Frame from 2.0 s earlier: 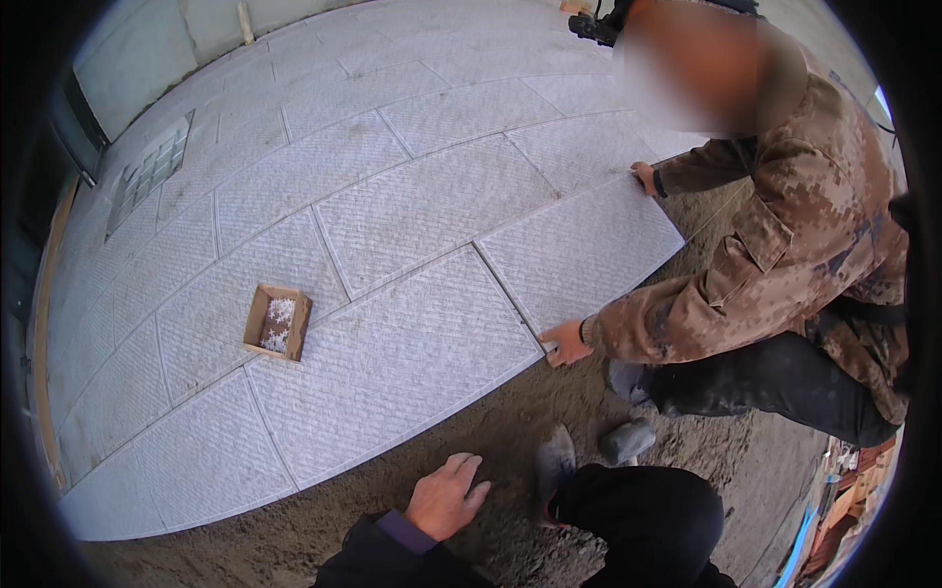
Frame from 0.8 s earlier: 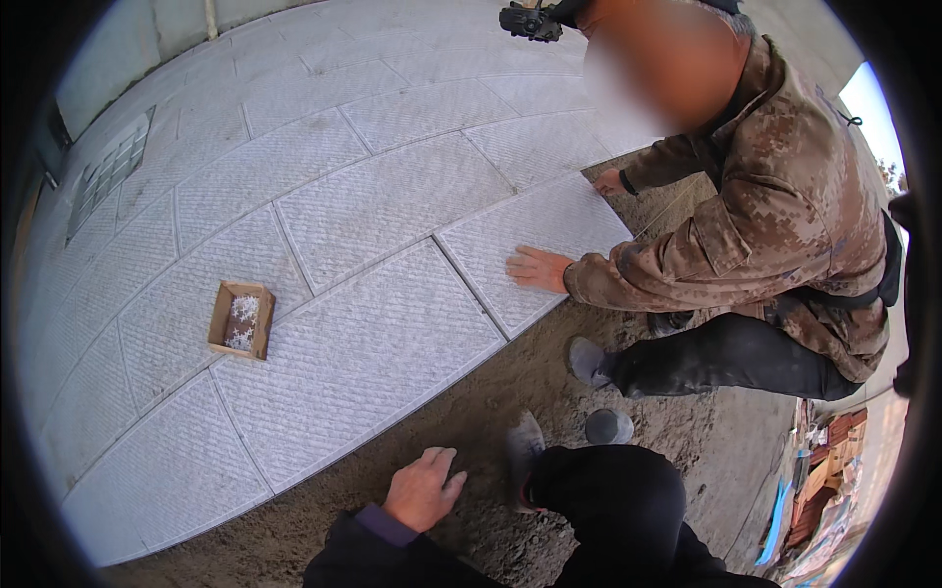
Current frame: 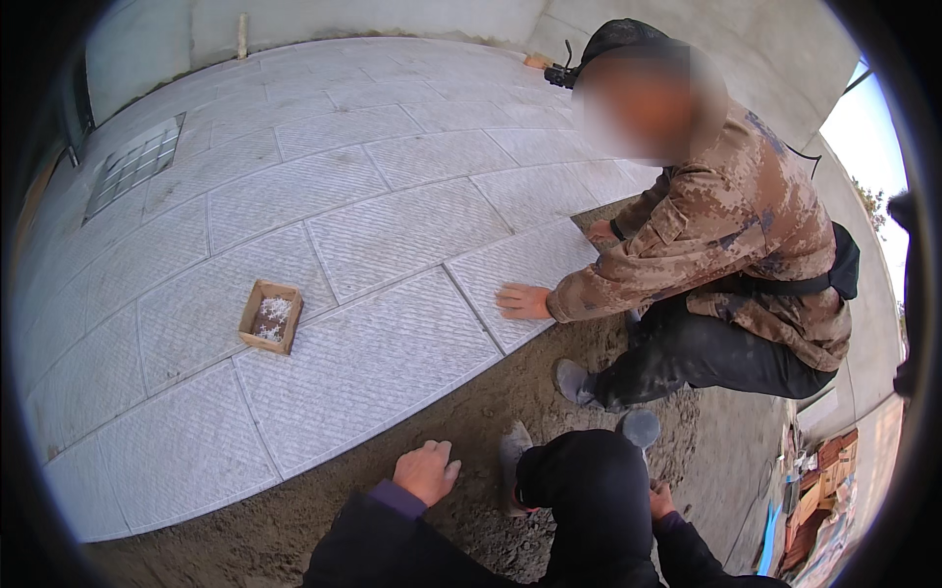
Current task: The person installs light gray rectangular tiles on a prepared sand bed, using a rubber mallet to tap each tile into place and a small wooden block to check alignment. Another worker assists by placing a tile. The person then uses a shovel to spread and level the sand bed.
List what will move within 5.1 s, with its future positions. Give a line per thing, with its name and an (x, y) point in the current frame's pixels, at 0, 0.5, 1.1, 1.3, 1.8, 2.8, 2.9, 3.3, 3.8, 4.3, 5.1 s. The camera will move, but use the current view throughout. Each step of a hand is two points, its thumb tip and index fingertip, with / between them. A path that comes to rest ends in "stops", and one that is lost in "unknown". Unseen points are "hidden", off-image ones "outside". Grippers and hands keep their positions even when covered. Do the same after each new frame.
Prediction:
rubber mallet with wooden handle: (642, 438) (668, 403) (580, 367) (575, 359) (594, 369) (625, 375) (621, 373) (600, 330) (541, 280) (528, 280) (494, 296)
left hand: (458, 464)/(445, 455) (432, 466)/(431, 449) (462, 397)/(457, 363) (466, 331)/(457, 299) (582, 305)/(576, 278) (509, 339)/(515, 320) (507, 333)/(508, 310) unknown
right hand: (637, 479)/(632, 486) (659, 442)/(657, 461) (602, 390)/(600, 393) (597, 376)/(598, 384) (613, 380)/(612, 387) (629, 393)/(627, 408) (631, 391)/(632, 407) (617, 343)/(623, 357) (570, 291)/(572, 308) (555, 286)/(559, 302) (536, 309)/(536, 328)

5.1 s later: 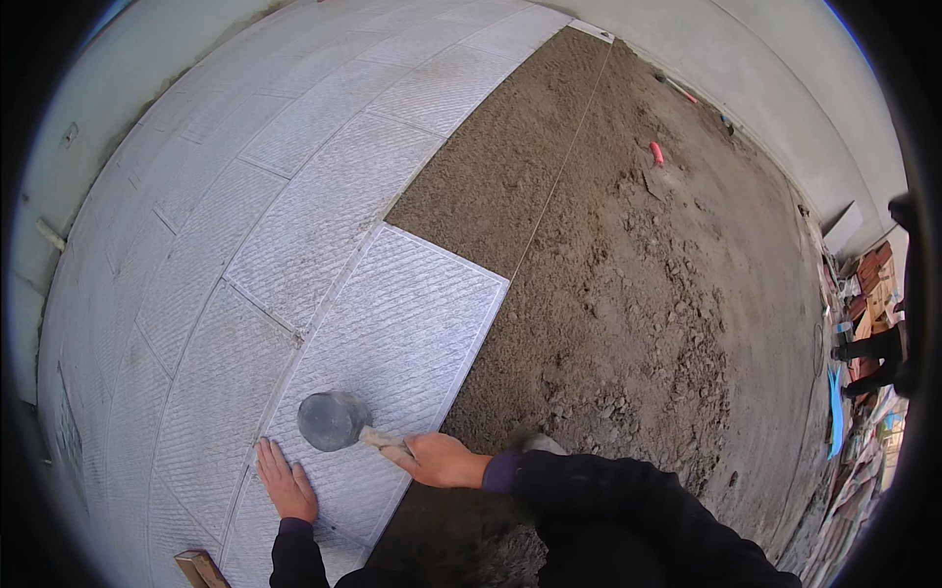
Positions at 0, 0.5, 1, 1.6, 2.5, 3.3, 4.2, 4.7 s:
rubber mallet with wooden handle: (344, 426) (348, 429) (377, 429) (365, 390) (390, 435) (413, 396) (387, 361) (380, 351)
left hand: (296, 467)/(271, 443) (329, 519)/(278, 475) (339, 515)/(285, 470) (341, 511)/(289, 468) (340, 515)/(287, 471) (341, 459)/(289, 409) (354, 450)/(296, 400) (364, 443)/(303, 396)
right hand: (387, 455)/(414, 455) (405, 460)/(431, 456) (421, 456)/(446, 455) (417, 428)/(444, 434) (432, 444)/(454, 483) (465, 438)/(483, 448) (435, 400)/(459, 405) (428, 388)/(453, 394)

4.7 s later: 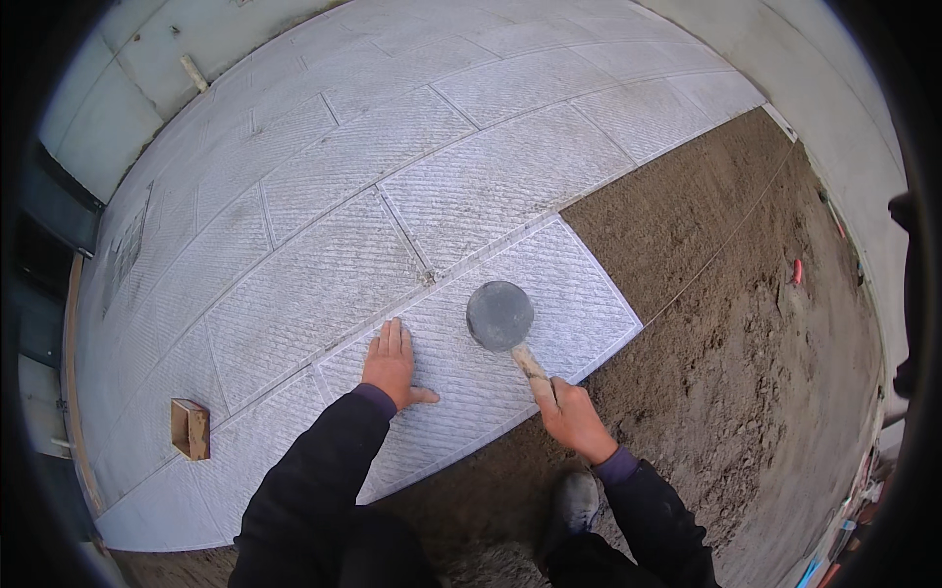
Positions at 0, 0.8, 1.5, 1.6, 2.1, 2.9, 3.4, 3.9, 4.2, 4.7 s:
rubber mallet with wooden handle: (508, 329) (514, 337) (487, 391) (477, 374) (480, 375) (533, 302) (522, 339) (559, 414) (564, 425) (536, 377)
left hand: (434, 400)/(400, 330) (390, 445)/(361, 386) (377, 457)/(345, 397) (377, 458)/(344, 397) (373, 459)/(342, 399) (462, 330)/(435, 294) (451, 326)/(432, 292) (445, 323)/(429, 290) (435, 341)/(416, 302) (372, 434)/(337, 381)
right hand: (535, 384)/(549, 400) (535, 389)/(546, 406) (516, 434)/(535, 447) (514, 423)/(533, 437) (512, 421)/(532, 433) (553, 348)/(564, 368) (549, 397)/(559, 413) (576, 466)/(587, 476) (580, 474)/(586, 488) (563, 431)/(577, 451)

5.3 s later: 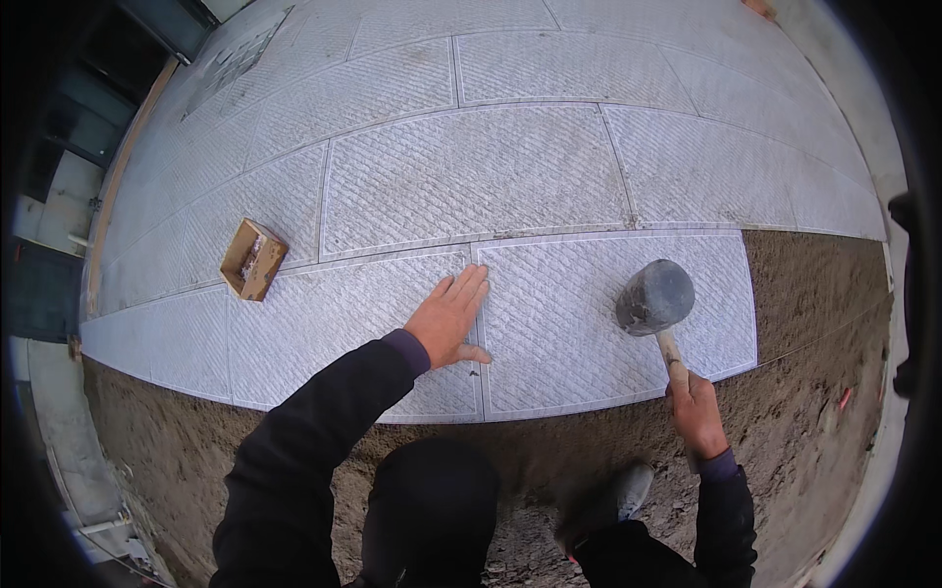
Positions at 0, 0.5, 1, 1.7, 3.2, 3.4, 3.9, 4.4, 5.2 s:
rubber mallet with wooden handle: (659, 313) (670, 314) (684, 313) (680, 331) (653, 334) (652, 334) (669, 337) (674, 341) (687, 320)
small cardboard box of tile spacers: (255, 260) (255, 260) (255, 260) (257, 257) (365, 263) stops
right hand: (677, 373)/(673, 398) (695, 367)/(706, 386) (706, 367)/(718, 384) (687, 380)/(681, 403) (662, 390)/(662, 404) (662, 391)/(663, 407) (672, 391)/(671, 406) (679, 395)/(685, 410) (706, 367)/(724, 379)

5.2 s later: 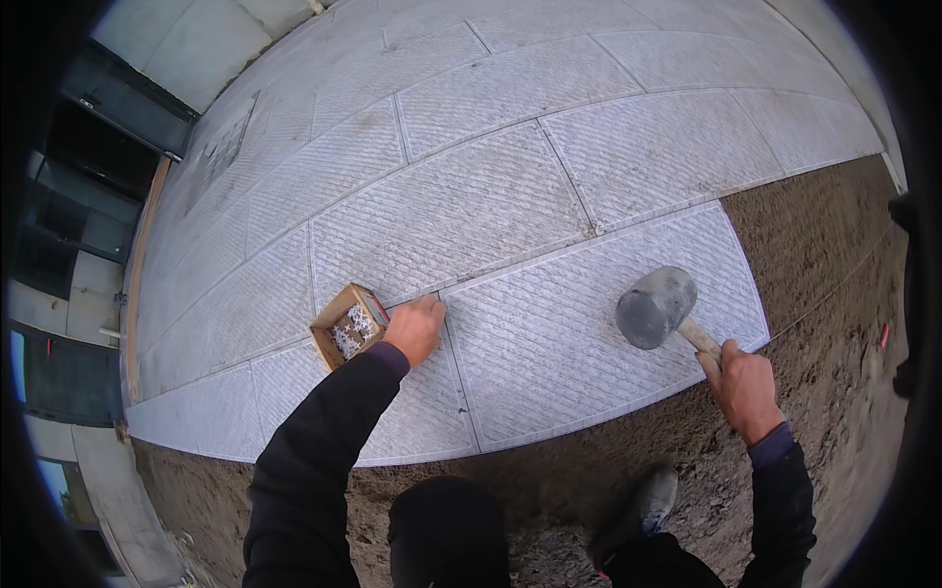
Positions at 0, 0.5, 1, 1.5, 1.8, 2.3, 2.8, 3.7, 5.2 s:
rubber mallet with wooden handle: (667, 316) (684, 302) (633, 306) (635, 311) (635, 311) (635, 311) (635, 311) (635, 311) (631, 299)
small white tile spacer: hidden hidden hidden hidden hidden hidden hidden (515, 350) (471, 418)
left hand: (434, 325)/(437, 317) (433, 317)/(432, 316) (504, 336)/(489, 296) (540, 325)/(499, 284) (546, 324)/(500, 287) (550, 321)/(503, 287) (555, 316)/(509, 283) (506, 352)/(508, 347) (461, 447)/(464, 439)
right hand: (704, 359)/(728, 367) (708, 352)/(721, 369) (670, 345)/(698, 344) (596, 157)/(596, 151) (545, 141)/(542, 138) (541, 145)/(543, 147) (549, 130)/(551, 133) (527, 341)/(526, 345) (672, 331)/(683, 314)

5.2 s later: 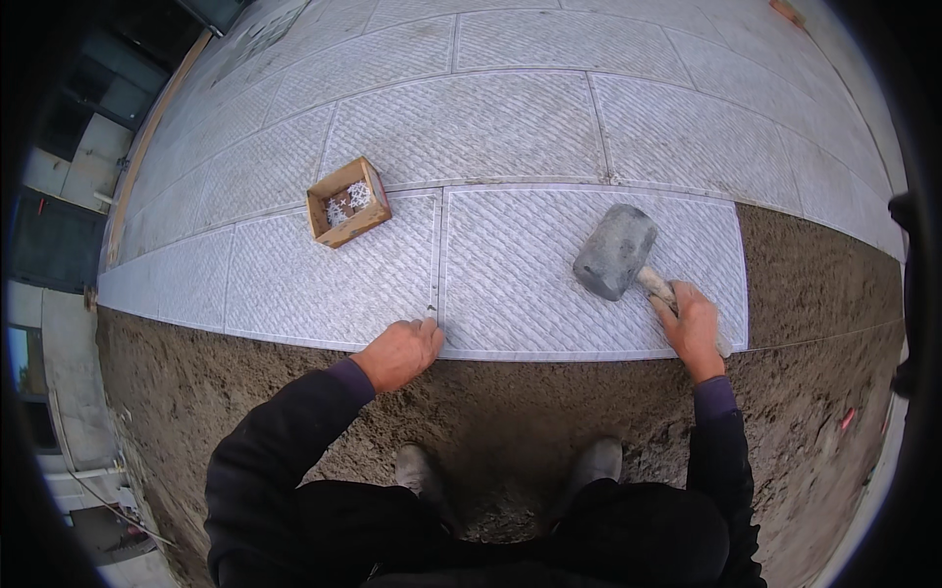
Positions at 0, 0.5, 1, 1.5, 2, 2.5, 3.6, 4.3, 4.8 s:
rubber mallet with wooden handle: (626, 262) (634, 321) (659, 330) (624, 329) (616, 317) (608, 316) (602, 293) (646, 241) (696, 256)
left hand: (419, 352)/(424, 344) (427, 349)/(429, 343) (430, 355)/(435, 348) (449, 337)/(454, 281) (449, 344)/(456, 286) (472, 329)/(474, 273) unknown
right hand: (658, 302)/(673, 289) (666, 365)/(686, 360) (683, 378)/(699, 381) (642, 382)/(649, 396) (635, 363)/(646, 381) (626, 364)/(631, 380) (634, 353)/(635, 362) (665, 293)/(659, 318) (702, 303)/(689, 325)

